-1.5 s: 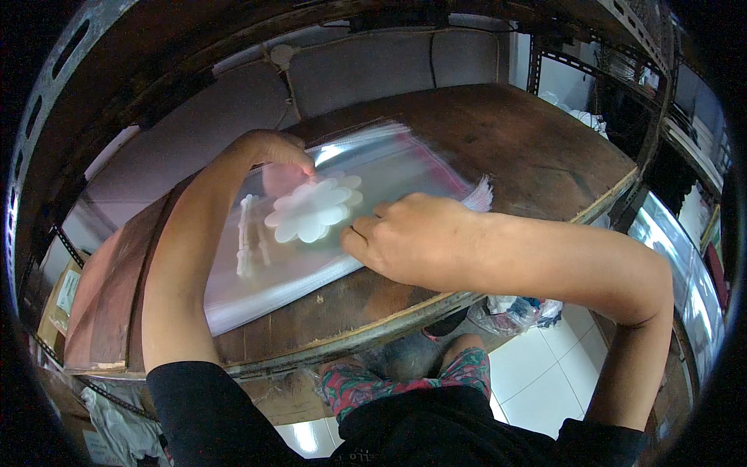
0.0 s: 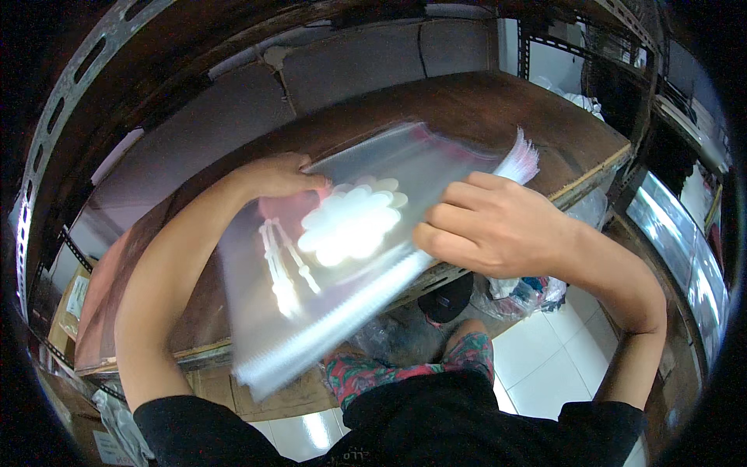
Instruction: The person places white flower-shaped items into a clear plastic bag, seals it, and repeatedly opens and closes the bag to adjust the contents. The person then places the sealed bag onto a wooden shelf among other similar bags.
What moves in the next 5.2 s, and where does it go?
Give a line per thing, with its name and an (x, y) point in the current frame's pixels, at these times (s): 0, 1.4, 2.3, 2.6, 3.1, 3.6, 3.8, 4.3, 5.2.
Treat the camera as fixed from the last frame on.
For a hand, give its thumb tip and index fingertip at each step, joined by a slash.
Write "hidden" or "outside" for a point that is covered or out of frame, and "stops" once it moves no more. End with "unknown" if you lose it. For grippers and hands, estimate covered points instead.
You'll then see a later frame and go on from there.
stack of clear plastic bags with white flower print: (356, 230) (408, 250) (652, 339) (617, 352) (573, 353) (549, 361) (547, 374) stops
left hand: (328, 188)/(306, 179) (350, 195)/(322, 190) (632, 284)/(622, 296) (571, 310)/(591, 328) (560, 328)/(562, 332) (514, 361)/(512, 361) (516, 373)/(516, 362) (517, 368)/(517, 360) (525, 382)/(522, 377)
right hand: (450, 248)/(437, 233) (476, 273)/(479, 247) (693, 340)/(704, 311) (663, 345)/(672, 323) (601, 367)/(606, 357) (545, 393)/(558, 386) (536, 399)/(542, 397) (537, 397)/(542, 397) (528, 401)/(542, 398)

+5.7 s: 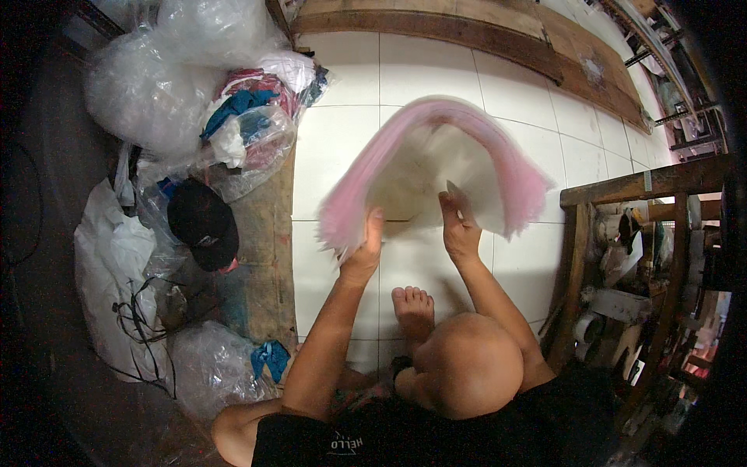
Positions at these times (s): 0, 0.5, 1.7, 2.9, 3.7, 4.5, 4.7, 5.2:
stack of clear plastic bags with white flower print: (430, 158) (403, 158) (419, 175) (422, 189) (404, 206) (405, 157) (401, 160) (421, 208)
left hand: (381, 213)/(369, 202) (380, 218)/(356, 194) (371, 214)/(343, 174) (376, 236)/(349, 208) (372, 221)/(356, 199) (357, 196)/(355, 197) (352, 199)/(348, 197) (372, 202)/(375, 202)
right hand: (436, 200)/(447, 179) (436, 197)/(446, 186) (488, 192)/(477, 186) (470, 204)/(475, 177) (423, 219)/(376, 110) (502, 184)/(521, 107) (455, 179)/(455, 133) (440, 159)/(448, 151)

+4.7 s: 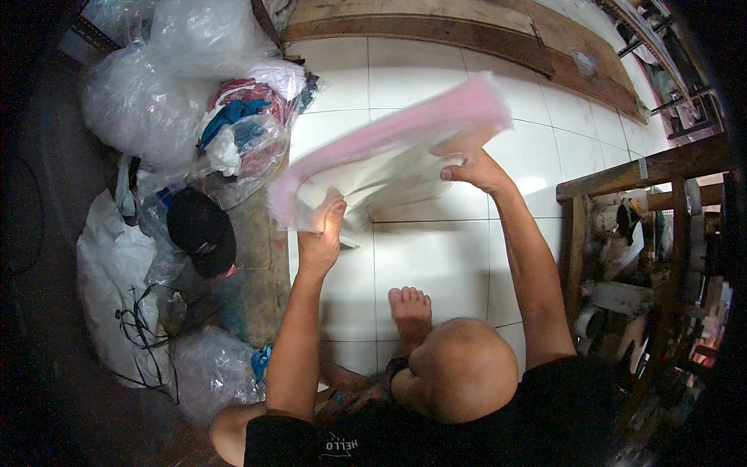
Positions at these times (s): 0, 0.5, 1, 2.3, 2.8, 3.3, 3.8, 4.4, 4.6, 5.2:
stack of clear plastic bags with white flower print: (388, 161) (413, 209) (420, 219) (385, 232) (451, 207) (434, 184) (387, 182) (420, 208) (418, 212) (409, 184)
left hand: (341, 201)/(338, 199) (364, 204)/(368, 204) (387, 229)/(381, 226) (396, 231)/(379, 232) (429, 234)/(389, 189) (419, 234)/(372, 178) (422, 233)/(384, 173) (417, 241)/(382, 176) (419, 241)/(378, 174) (418, 240)/(374, 178)
right hand: (443, 177)/(442, 133) (430, 159)/(438, 151) (443, 190)/(441, 170) (404, 260)/(409, 229) (407, 241)/(415, 195) (413, 234)/(425, 188) (367, 212)/(357, 85) (368, 165)/(371, 56) (367, 184)/(361, 63) (364, 196)/(360, 65)

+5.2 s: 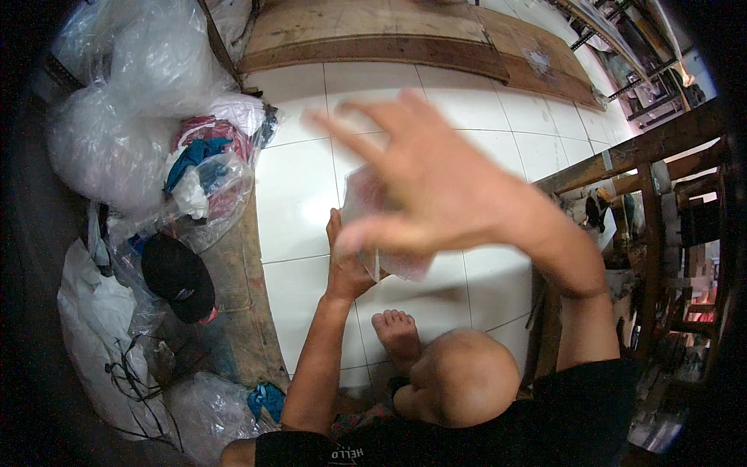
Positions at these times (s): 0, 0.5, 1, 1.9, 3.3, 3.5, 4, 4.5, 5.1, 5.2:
stack of clear plastic bags with white flower print: (379, 210) (398, 225) (400, 221) (405, 213) (399, 229) (400, 230) (401, 230) (415, 228) stops
left hand: (395, 263)/(345, 209) (395, 259)/(352, 209) (391, 258)/(347, 212) (360, 255)/(339, 213) (395, 255)/(391, 260) (395, 253)/(388, 259) (390, 259)/(374, 270) (348, 191)/(325, 177) (363, 193)/(342, 176) (363, 192)/(341, 175)
right hand: (344, 244)/(326, 107) (351, 202)/(347, 76) (367, 163)/(370, 55) (359, 284)/(380, 246) (424, 194)/(424, 186) (424, 191)/(426, 183) (428, 197)/(426, 189) (488, 248)/(491, 249) (458, 268)/(465, 273) (457, 267)/(465, 272)

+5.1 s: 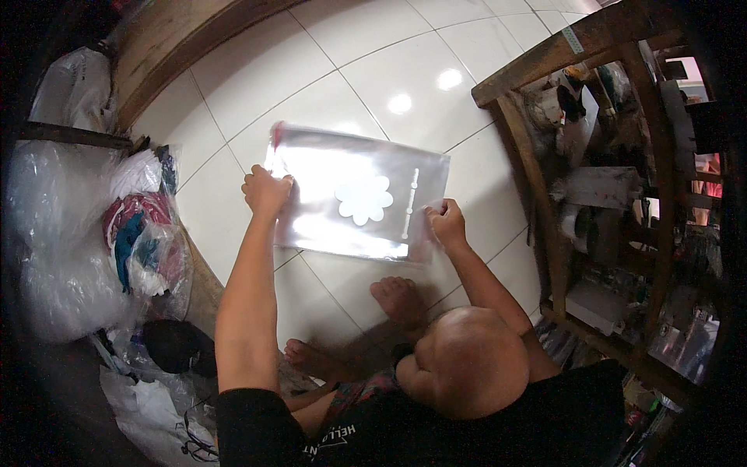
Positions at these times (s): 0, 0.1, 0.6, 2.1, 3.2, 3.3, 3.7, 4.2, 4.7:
stack of clear plastic bags with white flower print: (360, 196) (358, 195) (359, 194) (359, 198) (359, 211) (359, 212) (357, 217) (365, 192) (341, 198)
left hand: (287, 181)/(260, 174) (287, 180)/(257, 174) (289, 178)/(258, 171) (286, 182)/(290, 187) (323, 216)/(331, 215) (330, 214)/(334, 214) (351, 218)/(338, 211) (348, 232)/(317, 205) (354, 228)/(299, 204)
right hand: (427, 208)/(437, 209) (426, 207)/(437, 208) (421, 204)/(437, 202) (431, 199)/(430, 191) (393, 195)/(412, 177) (388, 197)/(406, 181) (372, 210)/(386, 185) (382, 217)/(400, 157) (347, 238)/(342, 130)

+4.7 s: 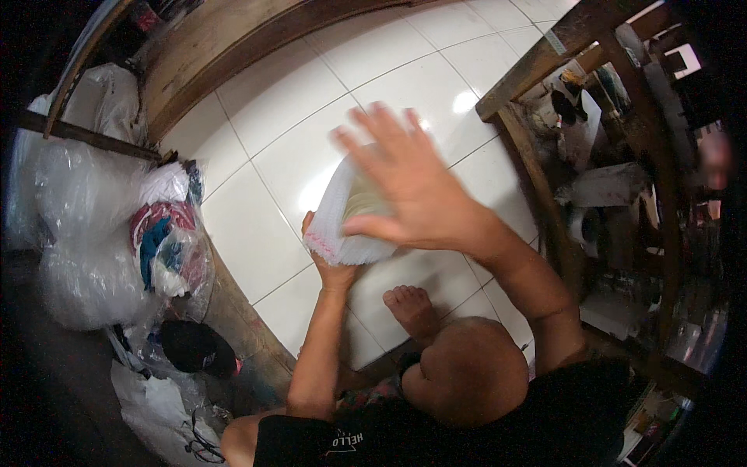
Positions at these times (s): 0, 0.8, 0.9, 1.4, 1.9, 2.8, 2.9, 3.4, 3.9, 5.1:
stack of clear plastic bags with white flower print: (356, 208) (366, 210) (370, 206) (384, 199) (376, 203) (391, 208) (397, 207) (385, 209) (337, 201) (364, 176)
left hand: (367, 237)/(317, 213) (368, 234)/(337, 210) (370, 233)/(340, 208) (359, 248)/(341, 217) (334, 250)/(323, 216) (343, 215)/(339, 208) (349, 219)/(348, 212) (322, 174)/(323, 170) (267, 192)/(262, 199) (301, 231)/(294, 223)
right hand: (353, 231)/(347, 138) (343, 157)/(354, 86) (344, 154)/(355, 85) (449, 212)/(434, 190) (399, 286)/(406, 247) (393, 296)/(391, 265) (397, 295)/(395, 266) (468, 223)/(432, 213) (417, 213)/(401, 211) (427, 207)/(433, 191)

